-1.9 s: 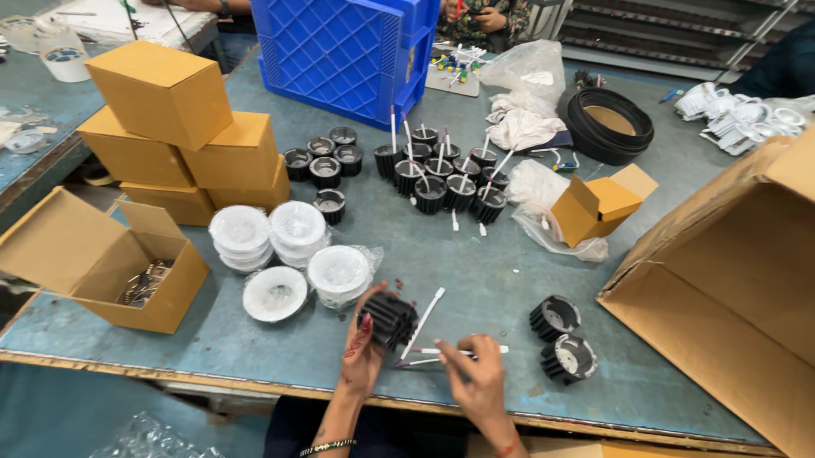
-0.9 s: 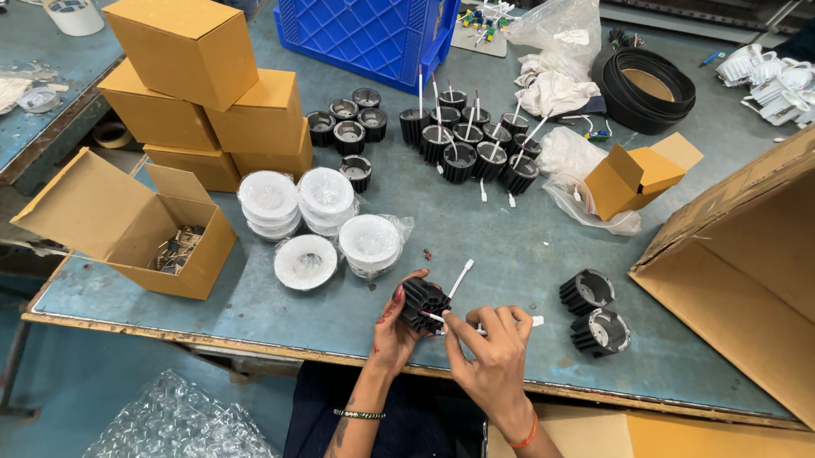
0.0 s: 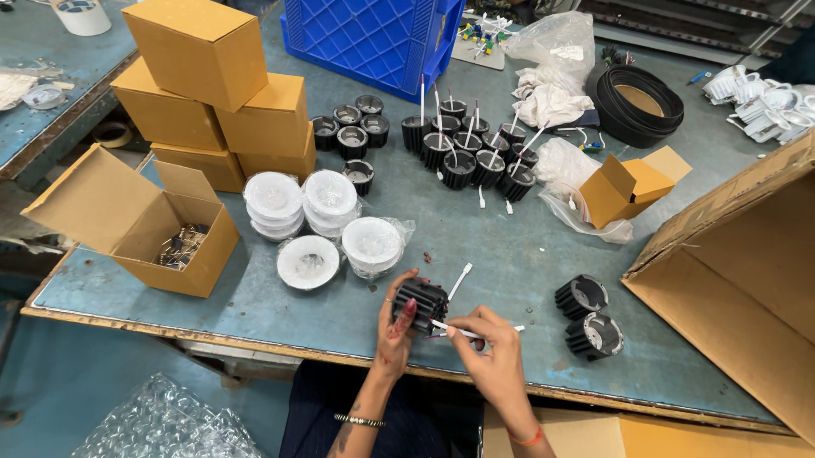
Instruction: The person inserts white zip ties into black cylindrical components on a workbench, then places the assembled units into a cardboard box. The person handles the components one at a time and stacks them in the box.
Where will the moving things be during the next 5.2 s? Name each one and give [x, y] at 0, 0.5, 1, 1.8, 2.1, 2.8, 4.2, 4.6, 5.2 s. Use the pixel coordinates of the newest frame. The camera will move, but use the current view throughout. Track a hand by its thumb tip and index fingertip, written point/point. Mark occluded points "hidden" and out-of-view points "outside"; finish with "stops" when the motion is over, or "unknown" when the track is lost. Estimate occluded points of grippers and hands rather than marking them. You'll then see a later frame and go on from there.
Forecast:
black finned cylindrical housing: [420, 305] [493, 386] [518, 403] [524, 406] [523, 404] [515, 397] [464, 349] [477, 342] [462, 202]
white wire with connector: [471, 332] hidden hidden hidden hidden hidden [452, 359] [453, 343] [473, 244]
white wire with connector: [472, 333] [472, 333] [472, 333] [472, 333] [472, 333] [472, 333] [472, 333] [472, 333] [506, 320]
left hand: [413, 302]/[415, 271] [507, 406]/[515, 362] [539, 427]/[566, 395] [544, 418]/[567, 391] [543, 418]/[565, 387] [532, 414]/[556, 374] [497, 375]/[437, 298] [483, 344]/[474, 312] [478, 219]/[473, 190]
right hand: [452, 329]/[451, 324] [509, 373]/[496, 362] [533, 363]/[511, 349] [538, 365]/[515, 350] [539, 369]/[515, 354] [539, 366]/[514, 354] [506, 375]/[501, 368] [496, 371]/[500, 365] [525, 327]/[528, 320]

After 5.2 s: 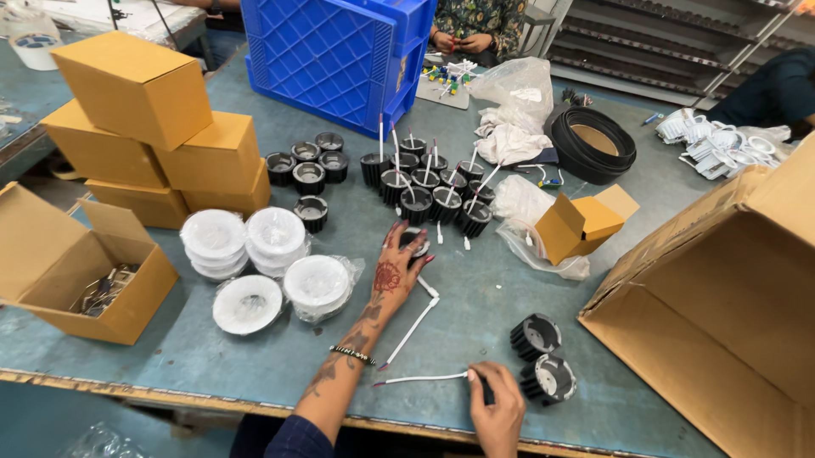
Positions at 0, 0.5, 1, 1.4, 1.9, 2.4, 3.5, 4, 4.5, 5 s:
black finned cylindrical housing: [413, 242] [430, 228] [425, 234] stops
black finned cylindrical housing: [535, 337] [535, 337] [535, 337] [535, 337] [540, 345] [425, 311] [369, 344] [379, 351] [394, 435] outside
white wire with connector: [425, 284] [444, 261] stops
white wire with connector: [430, 378] [449, 363] [442, 371] [467, 362] [439, 361] [438, 376] [392, 390] [392, 400] [421, 429] [423, 416]
left hand: [430, 259]/[423, 230] [441, 244]/[440, 210] [457, 253]/[459, 214] [463, 283]/[466, 275] [517, 357]/[572, 325] [425, 324]/[422, 285] [346, 332]/[377, 317] [362, 341]/[385, 320] outside/[414, 396] outside/[462, 416]
right hand: [474, 373]/[477, 366] [472, 369]/[473, 364] [450, 385]/[448, 372] [476, 380]/[476, 371] [459, 391]/[465, 372] [448, 380]/[449, 364] [413, 376]/[410, 364] [417, 380]/[414, 367] [454, 416]/[449, 409] [488, 429]/[482, 418]

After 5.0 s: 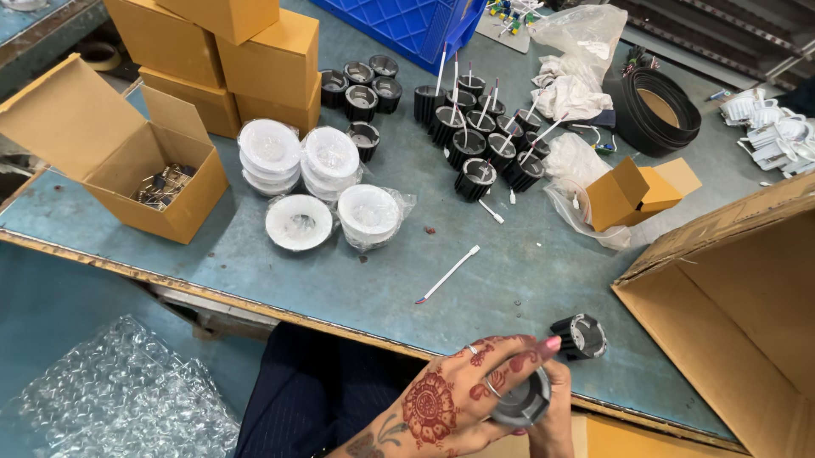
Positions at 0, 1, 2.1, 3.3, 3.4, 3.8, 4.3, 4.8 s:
black finned cylindrical housing: [516, 392] [480, 338] [489, 287] [530, 190] [523, 187] stops
white wire with connector: [495, 343] [488, 323] [483, 274] [527, 185] stops
left hand: [528, 439]/[553, 345] [508, 352]/[495, 295] [479, 256]/[487, 267] [532, 209]/[537, 184] [524, 205]/[529, 184] [534, 191]/[524, 164] [491, 135]/[474, 107] [494, 125]/[495, 111]
right hand: [525, 369]/[519, 359] [503, 362]/[502, 344] [479, 307]/[512, 276] [490, 296]/[520, 276] [488, 294]/[517, 275] [472, 295]/[497, 273] [459, 300]/[484, 274] [461, 300]/[485, 274]

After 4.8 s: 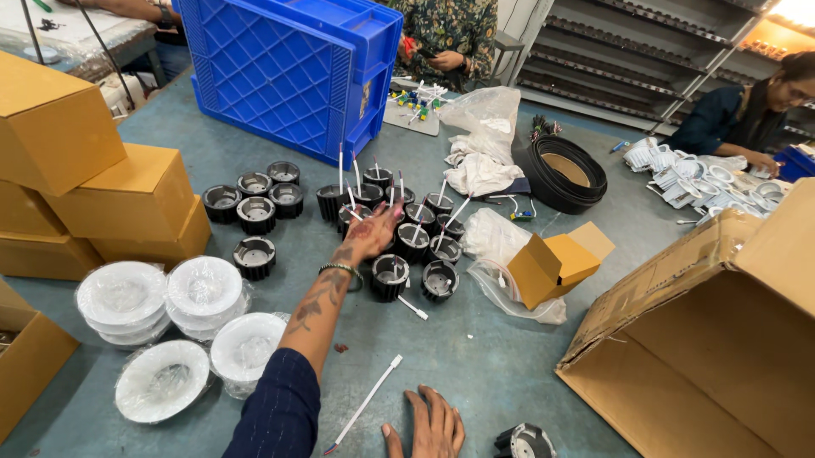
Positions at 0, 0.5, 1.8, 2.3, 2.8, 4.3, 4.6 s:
black finned cylindrical housing: [525, 444] [525, 444] [525, 444] [525, 444] [461, 419] [319, 427] [319, 427]
white wire with connector: [365, 402] [365, 402] [365, 402] [365, 402] [365, 402] outside outside
left hand: [399, 218]/[402, 202] [409, 217]/[403, 202] [434, 253]/[452, 238] [503, 320]/[505, 285] outside/[464, 396] [270, 435]/[315, 402] [269, 435]/[315, 403]
right hand: [387, 430]/[413, 390] [387, 432]/[412, 393] [387, 434]/[412, 393] [389, 436]/[409, 404] [368, 455]/[360, 416] outside outside

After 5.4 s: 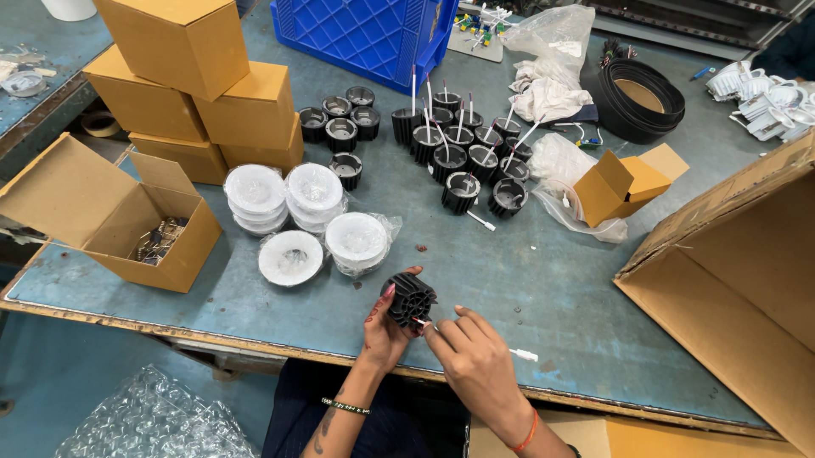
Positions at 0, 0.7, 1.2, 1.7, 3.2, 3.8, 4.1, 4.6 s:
black finned cylindrical housing: [410, 300] [420, 302] [429, 306] [434, 309] [463, 325] [483, 253] [487, 214] [478, 194]
white wire with connector: [476, 338] [475, 345] [472, 341] [457, 327] [453, 317] [473, 238] [480, 202] [470, 184]
left hand: [390, 286]/[416, 270] [398, 295]/[417, 267] [430, 320]/[406, 263] [452, 337]/[422, 272] [451, 290]/[452, 291] [431, 275]/[426, 260] [463, 274]/[420, 225] [471, 176]/[409, 123]
right hand: [439, 339]/[428, 326] [444, 331]/[437, 319] [451, 336]/[466, 290] [463, 335]/[460, 331] [447, 345]/[480, 297] [462, 269]/[497, 231] [456, 230]/[530, 188] [449, 210]/[520, 165]

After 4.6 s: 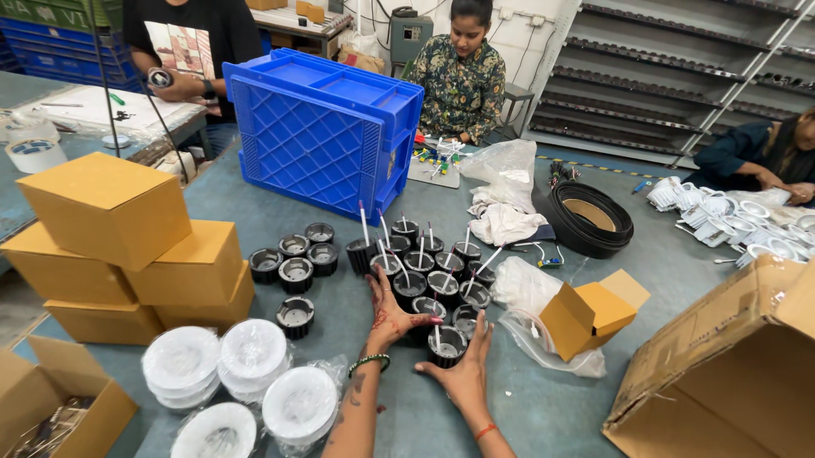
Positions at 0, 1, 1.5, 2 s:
large open cardboard box: [732, 375] [732, 375] outside hidden
left hand: [438, 321]/[371, 265] outside outside outside
right hand: [416, 367]/[488, 313] [650, 411]/[666, 395] outside unknown

